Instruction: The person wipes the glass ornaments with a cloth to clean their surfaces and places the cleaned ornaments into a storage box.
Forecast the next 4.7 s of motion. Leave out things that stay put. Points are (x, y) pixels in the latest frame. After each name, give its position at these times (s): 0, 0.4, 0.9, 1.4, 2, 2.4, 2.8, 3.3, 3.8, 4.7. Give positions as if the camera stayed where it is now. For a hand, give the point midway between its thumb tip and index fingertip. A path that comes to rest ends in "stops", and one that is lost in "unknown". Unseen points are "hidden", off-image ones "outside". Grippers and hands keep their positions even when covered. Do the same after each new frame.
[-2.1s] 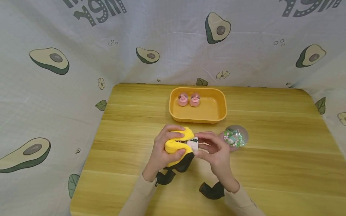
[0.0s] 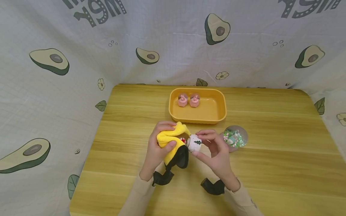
yellow and black cleaning cloth: (174, 144) (173, 142) (173, 142) (174, 142) (179, 143) (178, 144) (178, 146) (179, 148) (180, 147) (182, 145)
small Santa snow globe with white base: (190, 143) (198, 135) (210, 129) (210, 136) (202, 142) (196, 142) (193, 144) (193, 147) (193, 144) (194, 142)
right hand: (203, 146) (211, 140) (219, 132) (214, 133) (203, 140) (201, 143) (201, 148) (200, 153) (201, 144) (202, 140)

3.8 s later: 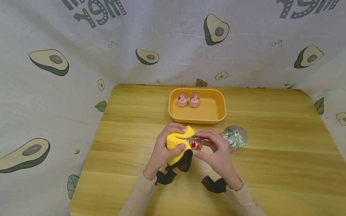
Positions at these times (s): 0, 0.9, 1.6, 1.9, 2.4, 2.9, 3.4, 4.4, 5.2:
right hand: (200, 144) (201, 140) (196, 146) (195, 152) (198, 151) (202, 145) (203, 139) (197, 150) (201, 149)

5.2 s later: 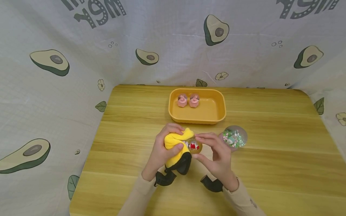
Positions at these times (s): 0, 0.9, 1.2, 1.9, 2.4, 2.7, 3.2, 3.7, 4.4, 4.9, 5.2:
yellow and black cleaning cloth: (177, 149) (184, 145) (182, 145) (171, 146) (167, 146) stops
small Santa snow globe with white base: (191, 146) (194, 141) (199, 137) (208, 119) (207, 108) (206, 104) (207, 100) stops
left hand: (189, 140) (196, 145) (193, 142) (181, 139) (175, 139) stops
right hand: (202, 149) (206, 134) (210, 131) (217, 116) (215, 104) (214, 99) (213, 95) (214, 94) (213, 96) (216, 92) (218, 90)

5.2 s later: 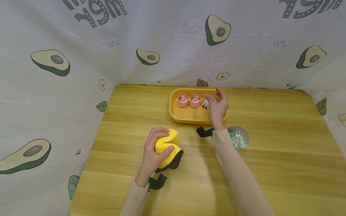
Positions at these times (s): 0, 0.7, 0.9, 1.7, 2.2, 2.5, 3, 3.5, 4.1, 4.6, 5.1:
large snow globe with pink base: (238, 138) (238, 138) (238, 138) (238, 138) (238, 138) (238, 138) (238, 138) (237, 141) (237, 142) (231, 140) (231, 142)
right hand: (219, 91) (231, 96) (237, 100) (249, 122) (254, 133) (253, 138) (248, 141) (241, 141) (239, 142) (238, 143) (236, 143)

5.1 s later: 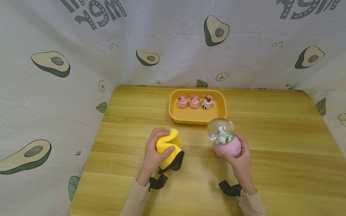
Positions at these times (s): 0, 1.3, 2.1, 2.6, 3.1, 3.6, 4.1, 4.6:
yellow and black cleaning cloth: (170, 149) (173, 142) (177, 147) (170, 143) (169, 142) (166, 140) (167, 140) (170, 144)
large snow globe with pink base: (224, 137) (202, 148) (200, 149) (191, 144) (189, 144) (188, 141) (189, 142) (190, 145)
left hand: (179, 141) (184, 137) (191, 144) (181, 137) (180, 135) (179, 133) (182, 134) (184, 133)
right hand: (235, 143) (213, 150) (209, 148) (205, 146) (204, 145) (204, 148) (205, 151) (207, 156)

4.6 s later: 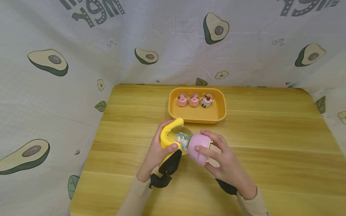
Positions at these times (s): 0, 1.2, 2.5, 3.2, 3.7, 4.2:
yellow and black cleaning cloth: (169, 143) (173, 150) (172, 143) (172, 148) (174, 146) (179, 142)
large snow globe with pink base: (190, 145) (192, 153) (188, 152) (190, 158) (189, 158) (193, 151)
left hand: (183, 133) (193, 151) (190, 140) (193, 142) (194, 142) (196, 146)
right hand: (207, 155) (207, 156) (197, 157) (197, 168) (198, 167) (203, 154)

